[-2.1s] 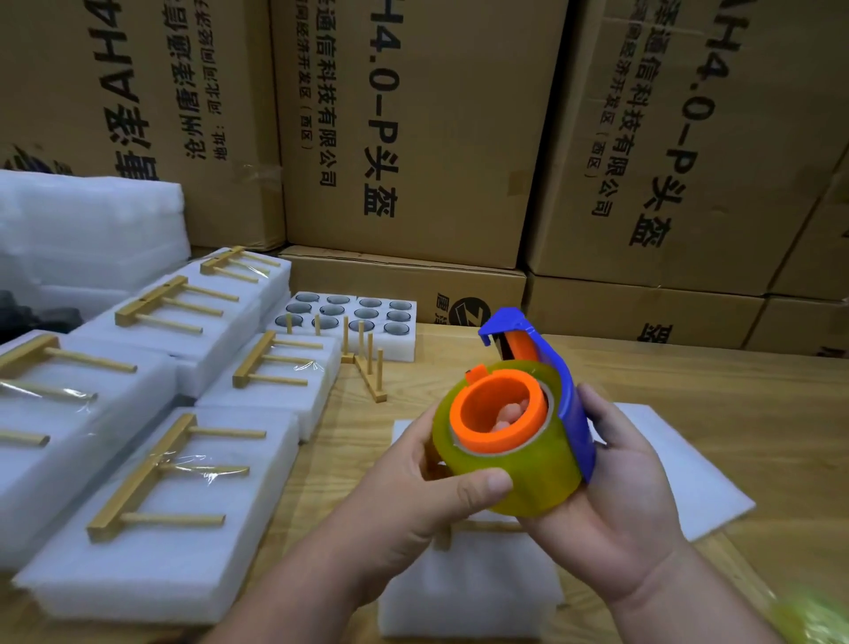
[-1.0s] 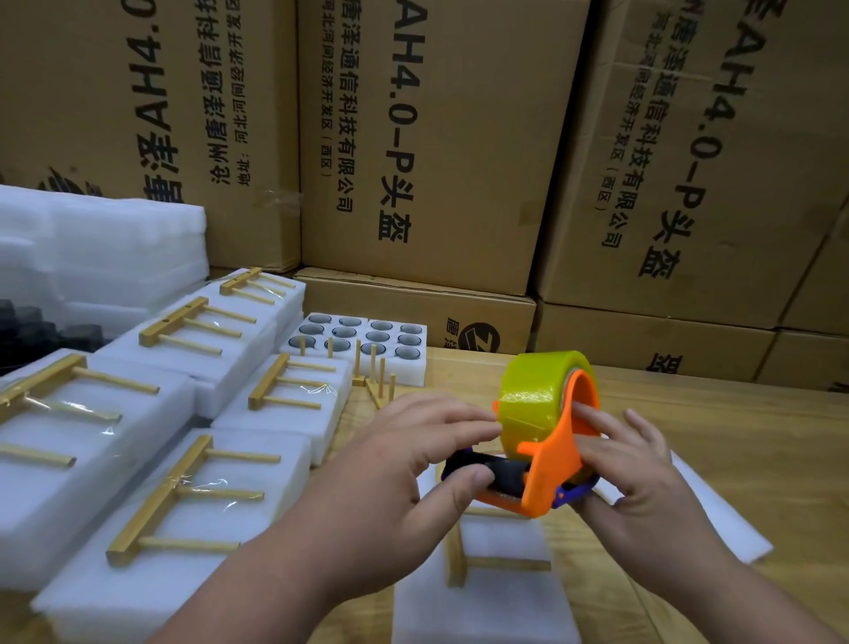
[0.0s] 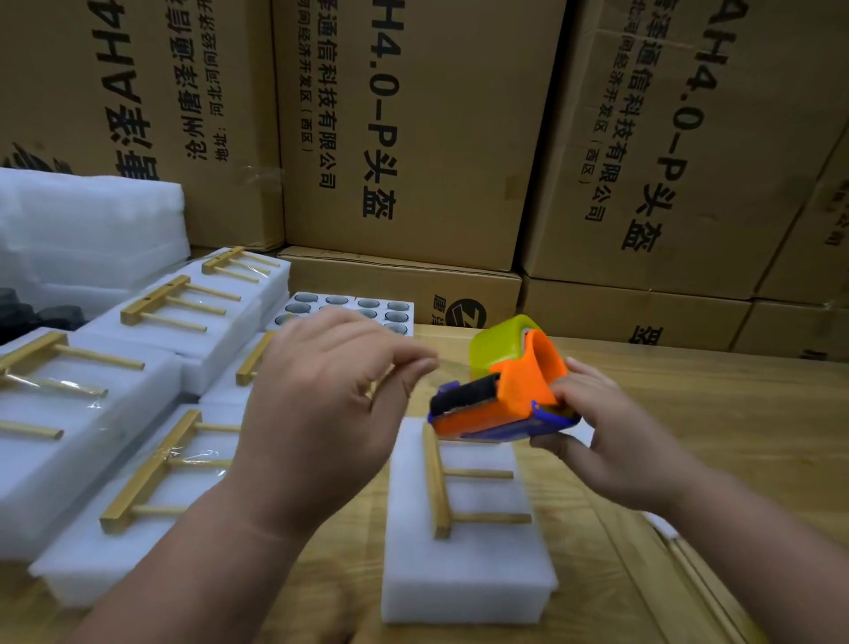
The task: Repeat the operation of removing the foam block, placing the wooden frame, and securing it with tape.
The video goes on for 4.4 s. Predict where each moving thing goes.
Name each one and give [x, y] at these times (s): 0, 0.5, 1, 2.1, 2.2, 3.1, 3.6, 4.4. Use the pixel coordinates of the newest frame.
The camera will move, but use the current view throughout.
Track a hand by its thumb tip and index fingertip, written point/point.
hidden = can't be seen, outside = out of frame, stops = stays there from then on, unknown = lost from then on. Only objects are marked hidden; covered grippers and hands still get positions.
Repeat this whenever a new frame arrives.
orange and blue tape dispenser: [511, 388] [625, 420] [539, 357] [511, 363] [528, 375] [552, 458] [570, 466] [618, 479]
left hand: [422, 353]/[421, 355] [339, 366]/[349, 380] [352, 462]/[361, 474] [378, 498]/[364, 480] [377, 489]/[365, 472] [527, 495]/[472, 415] [552, 503]/[471, 419] [546, 502]/[478, 425]
right hand: [529, 435]/[531, 420] [635, 380]/[645, 404] [505, 292]/[540, 325] [461, 312]/[495, 326] [478, 324]/[509, 338] [552, 467]/[535, 414] [607, 496]/[554, 418] [658, 499]/[594, 435]

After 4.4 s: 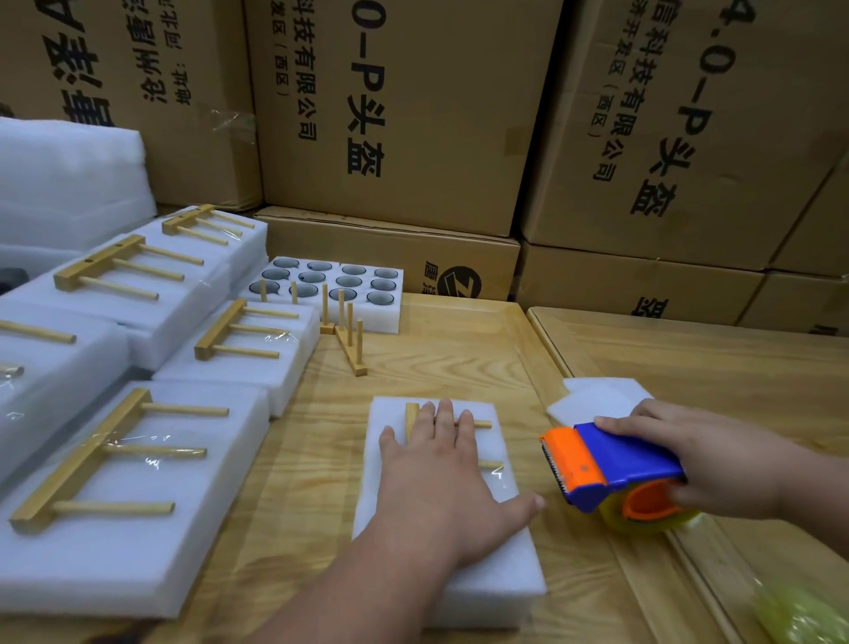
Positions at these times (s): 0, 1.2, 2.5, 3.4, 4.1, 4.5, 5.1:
orange and blue tape dispenser: [617, 473] [687, 531] [604, 443] stops
white foam block with cover: [448, 515] [448, 515] [448, 515] [448, 515] [451, 502] [406, 465] [224, 302]
wooden three-peg frame: [431, 436] [431, 436] [431, 436] [431, 436] [432, 460] [383, 405] [227, 259]
left hand: [535, 496]/[463, 406] [535, 496]/[462, 406] [518, 462]/[464, 405] [505, 444]/[477, 382] [408, 500]/[410, 480] [313, 450]/[326, 435] [155, 262]/[149, 288]
right hand: [660, 492]/[592, 421] [689, 528]/[623, 470] [510, 458]/[501, 464] [506, 450]/[505, 458] [507, 448]/[504, 457] [481, 466]/[487, 478] [484, 465]/[482, 479]

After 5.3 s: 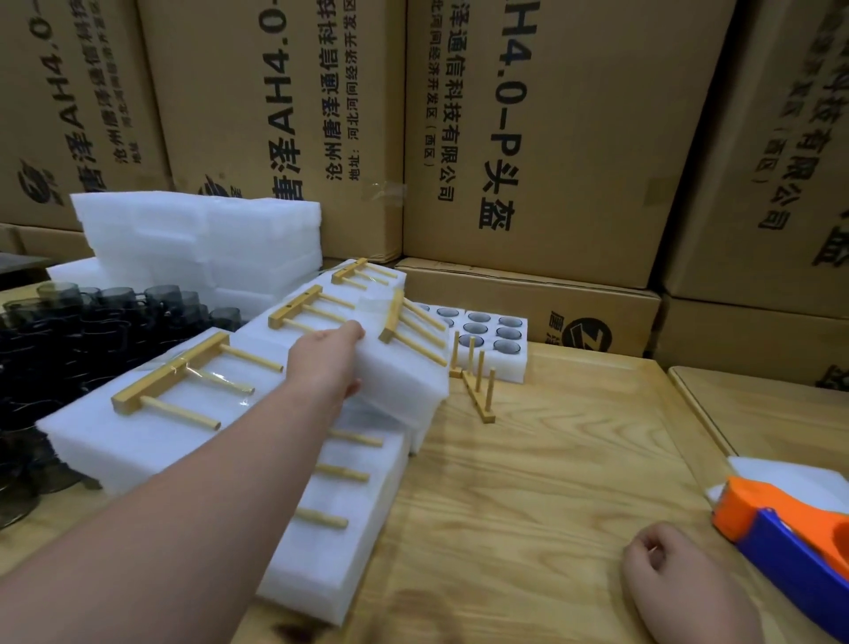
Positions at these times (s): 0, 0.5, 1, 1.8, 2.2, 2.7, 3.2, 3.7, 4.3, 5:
foam block holding six glass cups: [492, 340] [492, 340] [492, 340] [492, 340] [492, 340] [500, 342] [545, 381] [580, 430] [602, 461] [598, 470]
wooden three-peg frame: [478, 389] [478, 389] [478, 389] [478, 389] [478, 389] [489, 381] [531, 432] [542, 484] [542, 518] [492, 497]
left hand: [358, 322]/[353, 334] [364, 339]/[356, 346] [346, 344]/[343, 349] [522, 532]/[508, 507] [515, 516]/[500, 500] [508, 487]/[504, 484] [519, 527]/[504, 493] [556, 534]/[526, 469] [584, 562]/[524, 488] [527, 506]/[452, 460]
right hand: [632, 544]/[631, 559] [631, 541]/[631, 558] [632, 542]/[633, 559] [495, 453]/[517, 424] [496, 395]/[511, 363] [512, 382]/[510, 358] [562, 435]/[561, 404] [581, 512]/[587, 489] [609, 545]/[606, 518] [602, 513]/[605, 526]

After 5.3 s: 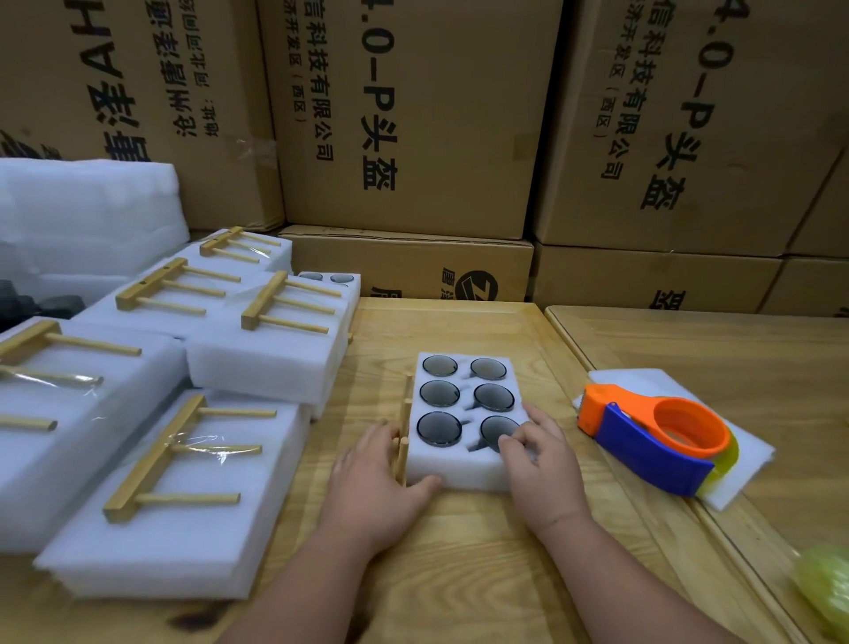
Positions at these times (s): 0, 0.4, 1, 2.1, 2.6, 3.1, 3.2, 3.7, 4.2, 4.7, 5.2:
orange and blue tape dispenser: [658, 438] [658, 438] [665, 432] [600, 465] [637, 466] stops
foam block holding six glass cups: [466, 414] [464, 418] [482, 442] [482, 442] [482, 442] [482, 442] [482, 442] [482, 442] [482, 442] [482, 442] [480, 545]
wooden three-peg frame: [402, 438] [395, 432] [345, 447] stops
thin white foam sheet: [683, 425] [683, 425] [683, 425] [683, 425] [671, 417] [669, 339] [645, 309] [477, 404] [481, 463] stops
left hand: [442, 475]/[403, 423] [389, 455]/[387, 414] [401, 479]/[365, 420] [457, 524]/[452, 523] [458, 530]/[453, 529] [453, 532]/[454, 531] [452, 531]/[453, 529] [419, 511]/[428, 510] [387, 470]/[397, 439] [409, 471]/[408, 422] [407, 469]/[409, 443]
right hand: [502, 442]/[508, 463] [504, 446]/[506, 466] [587, 439]/[605, 396] [576, 423]/[602, 410] [656, 463]/[689, 421] [708, 382]/[706, 383] [697, 350]/[688, 349] [524, 373]/[502, 372] [553, 420]/[502, 412] [510, 424]/[499, 388] [525, 437]/[510, 416]

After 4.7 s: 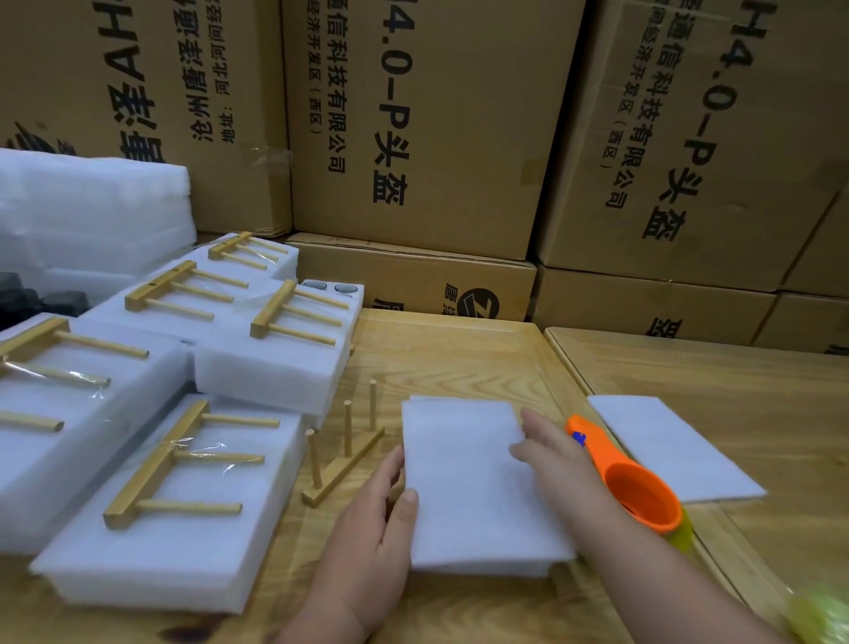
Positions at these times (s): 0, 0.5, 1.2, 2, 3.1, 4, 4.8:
foam block holding six glass cups: [478, 570] [479, 569] [480, 562] [480, 558] [488, 551] stops
wooden three-peg frame: [344, 458] [344, 458] [344, 458] [344, 458] [360, 450] [469, 439] [473, 450]
left hand: [413, 490]/[412, 440] [411, 488]/[412, 460] [410, 486]/[415, 459] [404, 482]/[421, 462] [358, 476]/[318, 436] [510, 472]/[509, 460] [443, 459]/[446, 420]
right hand: [512, 446]/[502, 409] [526, 460]/[511, 438] [542, 471]/[523, 455] [532, 466]/[520, 445] [553, 460]/[536, 447] [545, 467]/[532, 452] [528, 484]/[517, 438]

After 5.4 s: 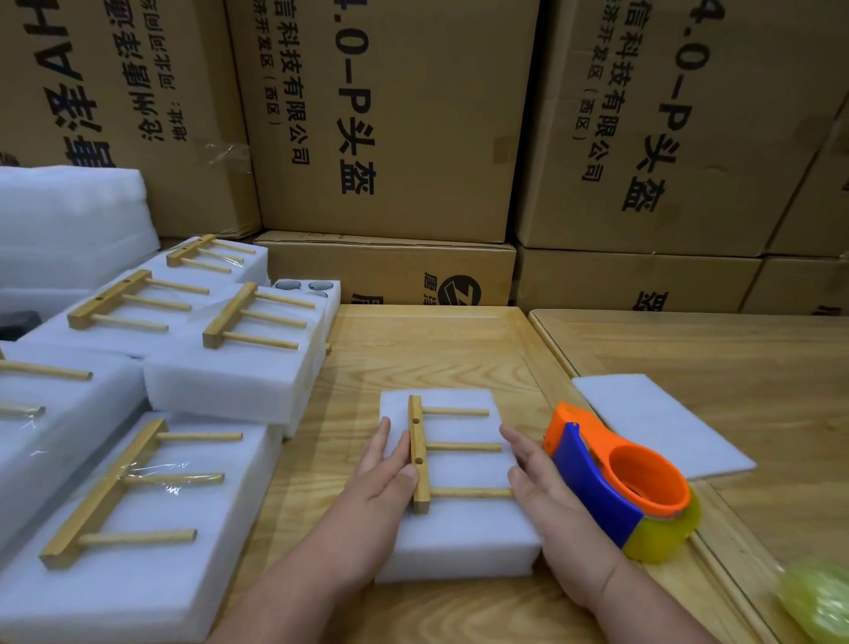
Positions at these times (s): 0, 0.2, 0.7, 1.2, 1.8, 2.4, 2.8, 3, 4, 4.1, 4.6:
orange and blue tape dispenser: [624, 482] [624, 482] [624, 482] [624, 482] [624, 482] [585, 479] [597, 482] [596, 473] [507, 384] [502, 382] [508, 392]
left hand: [410, 462]/[412, 426] [402, 456]/[400, 421] [406, 368]/[399, 360] [428, 375]/[416, 362] [384, 421]/[417, 434] [336, 463]/[361, 437] [362, 469]/[376, 440] [345, 473]/[362, 441] [414, 381]/[406, 350] [390, 373]/[393, 326] [431, 437]/[448, 370]
right hand: [502, 470]/[495, 432] [517, 453]/[498, 440] [513, 357]/[490, 362] [501, 362]/[472, 369] [520, 419]/[476, 423] [554, 432]/[555, 419] [562, 468]/[608, 480] [579, 469]/[615, 482] [502, 433]/[490, 397] [506, 446]/[500, 401] [512, 448]/[499, 417]

